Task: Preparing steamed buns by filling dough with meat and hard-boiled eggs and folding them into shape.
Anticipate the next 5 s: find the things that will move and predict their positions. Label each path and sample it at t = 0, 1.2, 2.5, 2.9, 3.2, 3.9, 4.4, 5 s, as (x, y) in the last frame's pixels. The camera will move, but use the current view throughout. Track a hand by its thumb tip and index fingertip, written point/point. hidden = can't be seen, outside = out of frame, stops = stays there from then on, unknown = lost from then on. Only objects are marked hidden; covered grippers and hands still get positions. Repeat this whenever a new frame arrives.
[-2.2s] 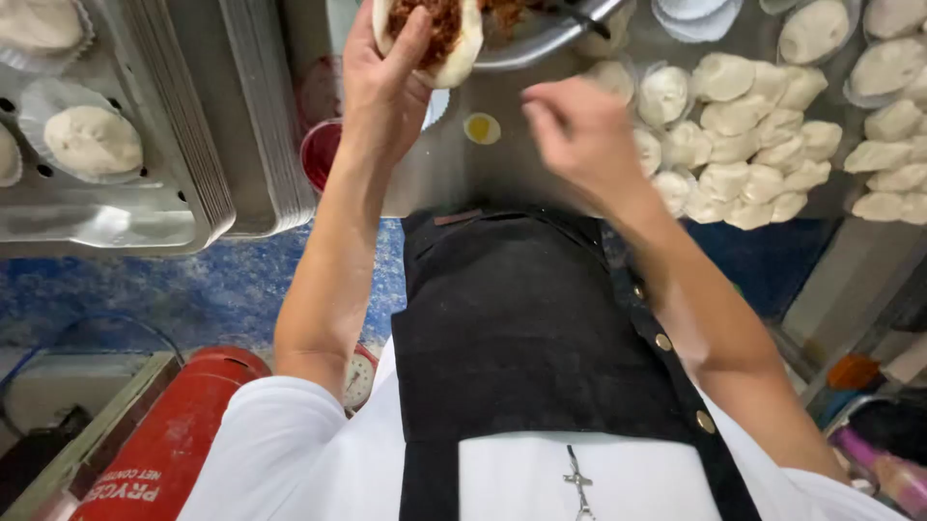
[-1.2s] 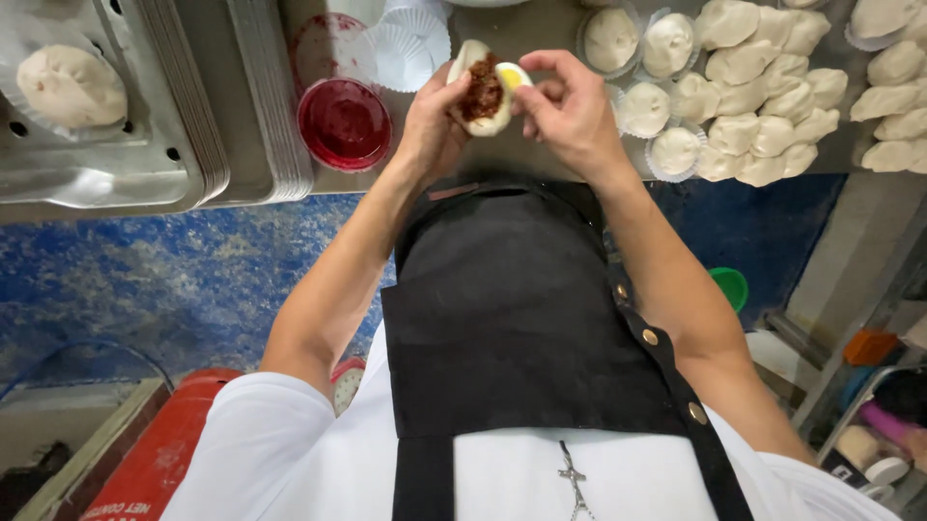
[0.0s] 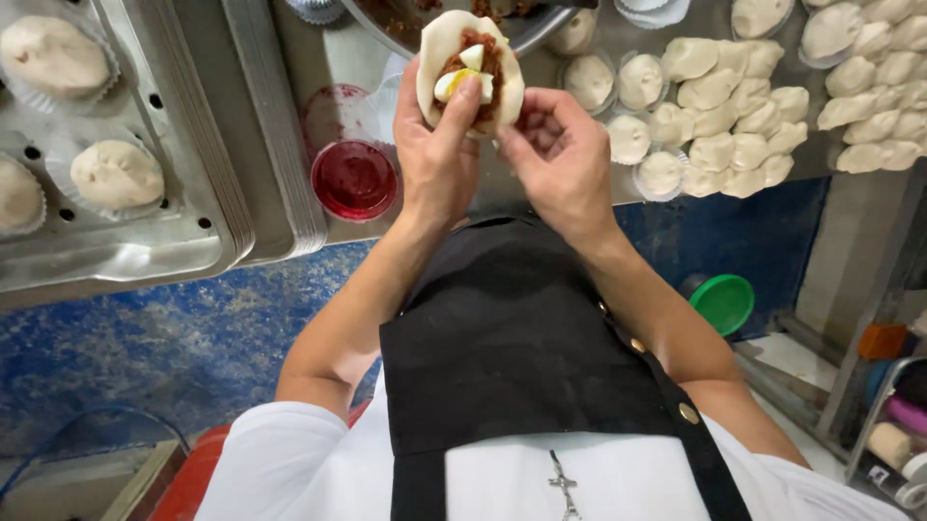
white dough bun: (469, 72) (539, 110) (523, 79) (528, 77) (543, 81) (527, 116) (578, 121) (650, 82)
hard-boiled egg piece: (462, 84) (512, 116) hidden hidden hidden hidden hidden hidden
left hand: (469, 85)/(452, 41) (526, 123)/(532, 81) (498, 81)/(505, 34) (495, 103)/(500, 44) (512, 93)/(521, 47) (451, 100)/(530, 73) (519, 58)/(576, 88) (580, 47)/(613, 71)
right hand: (504, 129)/(513, 103) (562, 129)/(570, 100) (526, 102)/(546, 65) (532, 106)/(547, 89) (523, 113)/(535, 79) (544, 128)/(546, 91) (570, 133)/(588, 103) (623, 107)/(638, 88)

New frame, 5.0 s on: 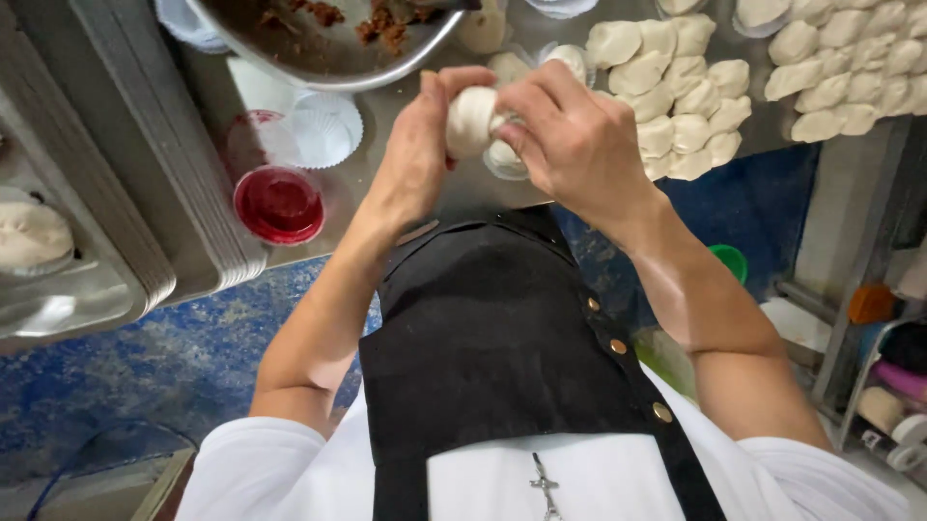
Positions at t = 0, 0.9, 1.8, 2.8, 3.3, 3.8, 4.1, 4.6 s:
white dough bun: (474, 120) outside (819, 69) (810, 91) (805, 101) stops
white dough bun: hidden hidden hidden (808, 56) (604, 162) (483, 127) (469, 102) (462, 232)
white paper liner: hidden outside (814, 74) (807, 98) (804, 110) stops
left hand: (426, 78)/(493, 85) outside outside outside/(673, 13) outside (356, 13)/outside (412, 10)/outside (423, 178)/(508, 204)
right hand: (496, 128)/(503, 108) outside (803, 73)/(842, 66) (812, 59)/(835, 34) outside (553, 94)/outside (518, 85)/(536, 57) (480, 219)/(454, 169)

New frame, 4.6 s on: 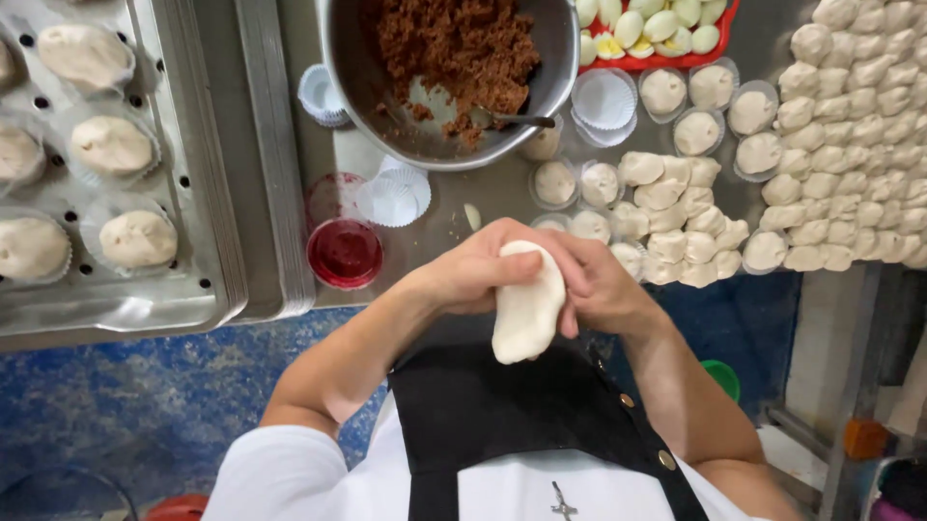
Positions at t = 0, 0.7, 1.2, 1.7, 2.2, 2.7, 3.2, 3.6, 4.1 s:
white dough bun: (527, 301) (508, 330) (490, 321) (459, 233) (537, 223) (503, 227) (505, 233) (507, 194) (504, 196)
left hand: (527, 258)/(571, 285) (592, 292)/(615, 320) (571, 285)/(578, 324) (459, 173)/(469, 183) (542, 239)/(543, 196) (492, 219)/(511, 212) (502, 235)/(513, 218) (504, 176)/(516, 177) (502, 178)/(515, 183)
right hand: (534, 294)/(518, 253) (532, 314)/(517, 251) (508, 325)/(512, 240) (549, 225)/(548, 196) (552, 227)/(558, 207) (538, 198)/(512, 175) (516, 121)/(535, 111) (566, 128)/(551, 118) (544, 134)/(527, 127)

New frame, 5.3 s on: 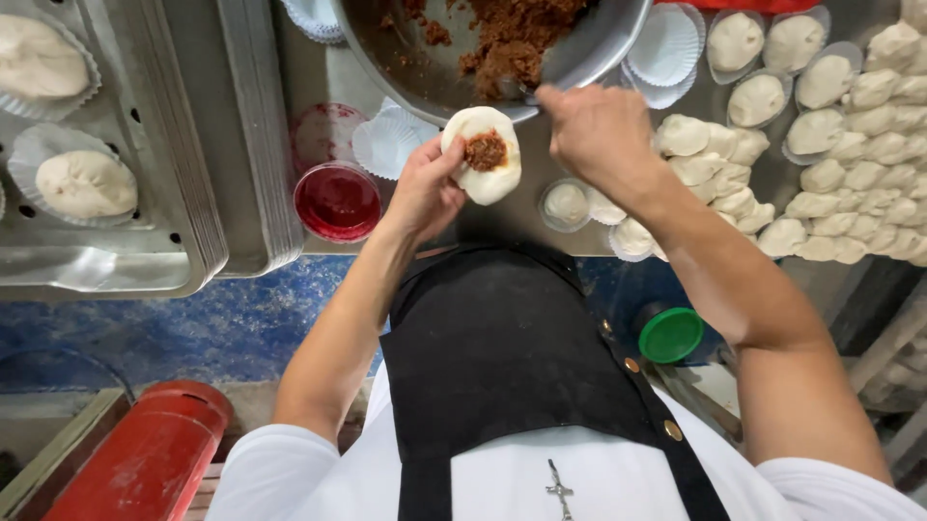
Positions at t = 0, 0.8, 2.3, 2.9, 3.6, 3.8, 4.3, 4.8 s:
white dough bun: (482, 155) (487, 157) (463, 148) (479, 170) (475, 82) (470, 80) (474, 92) (467, 126)
metal spoon: (523, 93) (550, 82) (555, 32) (550, 77) (545, 110) (557, 100) (546, 93) (599, 150)
left hand: (457, 141)/(481, 129) (465, 140)/(489, 118) (447, 123)/(464, 113) (472, 149)/(485, 130) (448, 66)/(473, 43) (467, 64)/(462, 42) (479, 88)/(465, 56) (444, 108)/(453, 87)
right hand: (572, 110)/(553, 106) (596, 94)/(576, 80) (585, 49)/(572, 38) (587, 97)/(571, 85) (578, 181)/(573, 142) (588, 179)/(593, 151) (575, 166)/(576, 122) (544, 176)/(540, 171)

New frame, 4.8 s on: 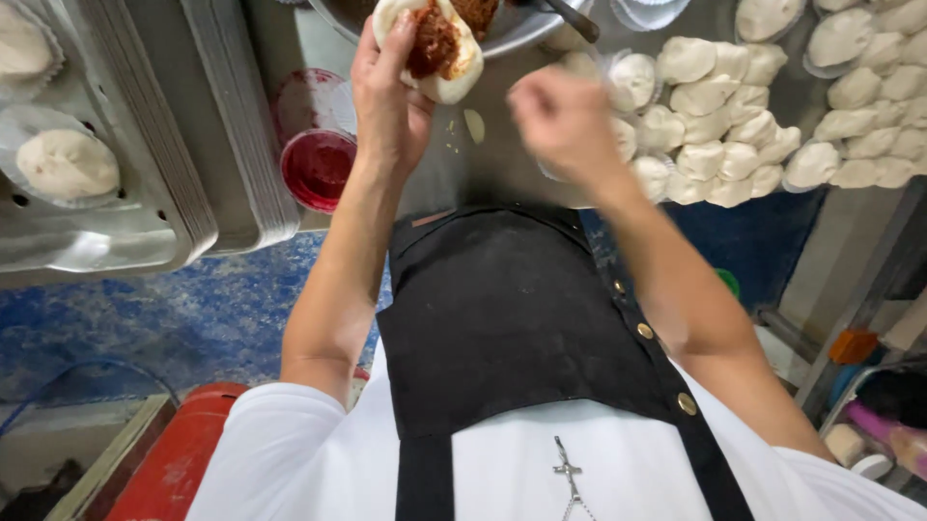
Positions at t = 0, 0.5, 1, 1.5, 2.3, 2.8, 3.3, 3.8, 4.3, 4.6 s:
white dough bun: (429, 43) (425, 92) (428, 100) (434, 122) (457, 125) (474, 142) (461, 90) (443, 75) (479, 119) (489, 123)
hard-boiled egg piece: (474, 126) (474, 126) (486, 125) (484, 137) (453, 151) (469, 168) (453, 116) (437, 100) (464, 146) (469, 134)
metal spoon: (566, 14) (566, 14) (566, 14) (566, 14) (566, 14) (566, 14) (531, 37) (543, 61) stops
left hand: (399, 23)/(408, 1) (394, 87)/(407, 53) (407, 87)/(420, 61) (416, 113)/(429, 87) (475, 152)/(457, 93) (479, 172)/(474, 106) (454, 125)/(437, 59) (453, 104)/(414, 47) (478, 152)/(460, 76) (494, 136)/(489, 86)
right hand: (520, 96)/(517, 94) (514, 120)/(507, 110) (508, 125)/(489, 96) (492, 148)/(487, 119) (481, 161)/(484, 149) (490, 141)/(490, 133) (528, 44)/(542, 31) (504, 110)/(516, 102) (527, 121)/(545, 100) (519, 132)/(528, 124)

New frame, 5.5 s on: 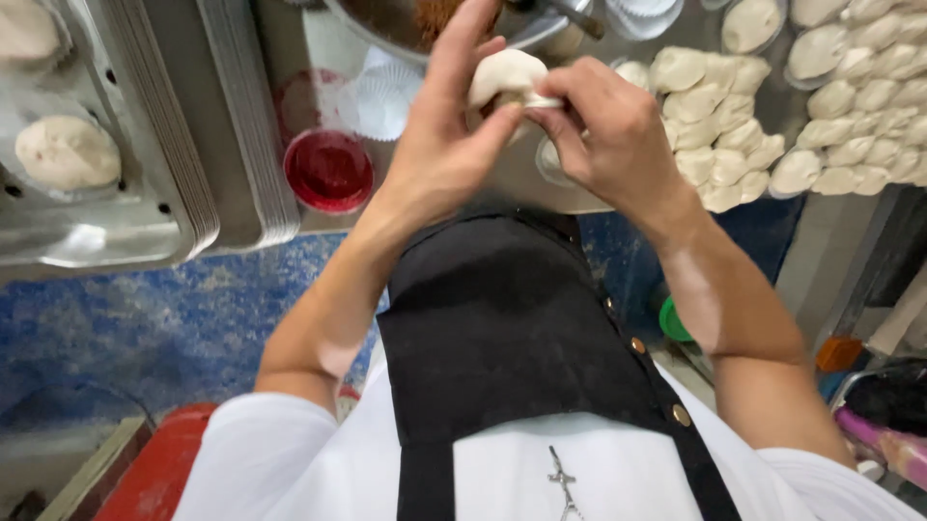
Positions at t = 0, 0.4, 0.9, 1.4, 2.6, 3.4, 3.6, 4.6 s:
white dough bun: (510, 84) (528, 84) (519, 66) (509, 108) (500, 104) (505, 121) (504, 127) (661, 119)
left hand: (512, 116)/(497, 18) (503, 93)/(504, 41) (507, 90)/(496, 17) (460, 134)/(493, 47) (434, 86)/(503, 55) (475, 83)/(513, 86) (487, 95)/(507, 75) (633, 91)/(622, 70)
right hand: (529, 116)/(539, 92) (519, 111)/(535, 90) (526, 104)/(554, 38) (534, 123)/(550, 102) (537, 106)/(550, 89) (517, 130)/(534, 102) (517, 142)/(526, 127) (649, 133)/(673, 94)

